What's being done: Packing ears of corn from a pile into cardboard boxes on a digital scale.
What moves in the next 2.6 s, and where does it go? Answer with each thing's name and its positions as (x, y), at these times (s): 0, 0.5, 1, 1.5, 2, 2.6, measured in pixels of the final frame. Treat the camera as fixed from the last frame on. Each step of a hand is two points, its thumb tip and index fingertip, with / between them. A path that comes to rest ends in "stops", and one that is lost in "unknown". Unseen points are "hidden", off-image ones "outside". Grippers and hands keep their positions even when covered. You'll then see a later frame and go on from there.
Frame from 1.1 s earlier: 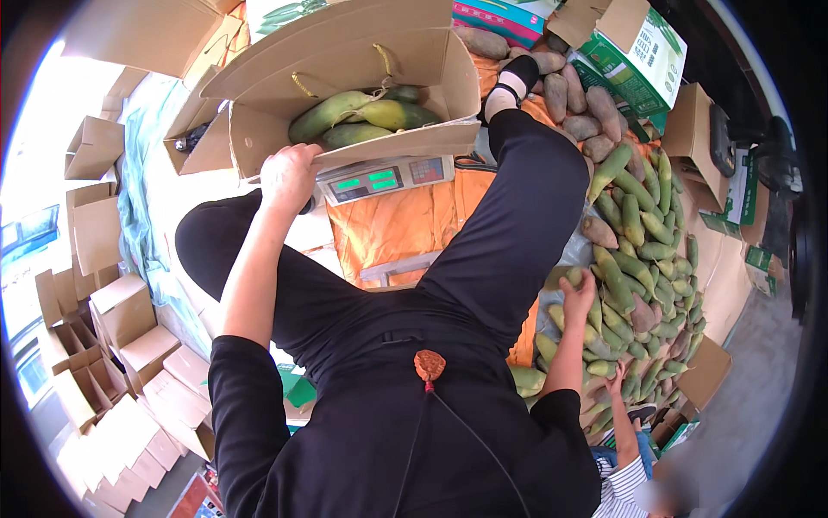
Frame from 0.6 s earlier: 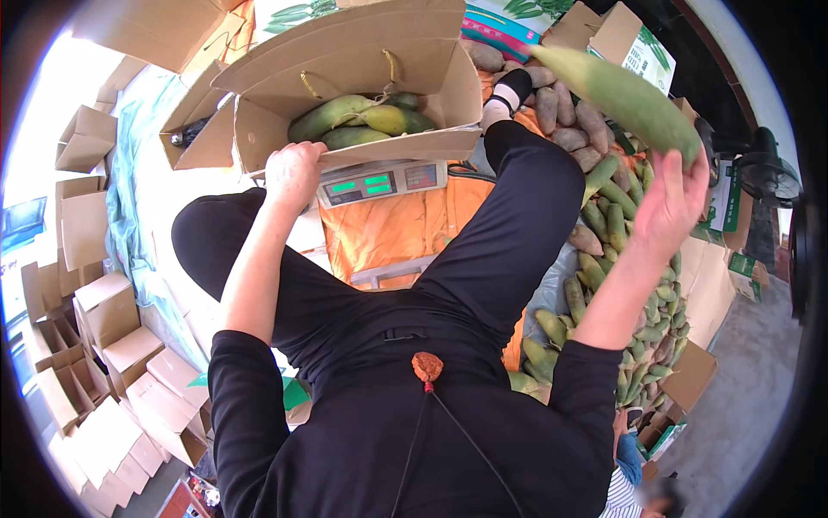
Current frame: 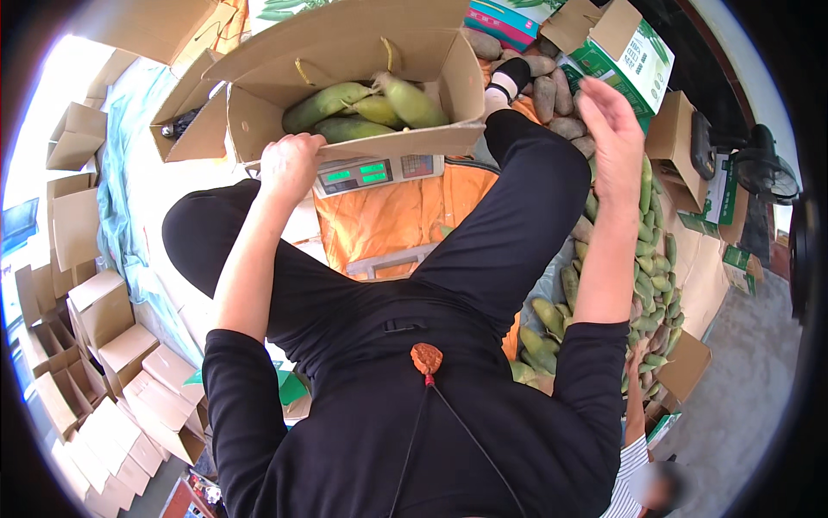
left hand: (318, 158)/(318, 147) (318, 161)/(316, 127) (327, 161)/(324, 127) (320, 162)/(320, 133) (311, 162)/(311, 139) (312, 161)/(310, 141)
right hand: (584, 100)/(587, 81) (548, 230)/(550, 225) (524, 255)/(524, 253) (536, 231)/(540, 231) (550, 256)/(559, 252) (590, 296)/(611, 298)

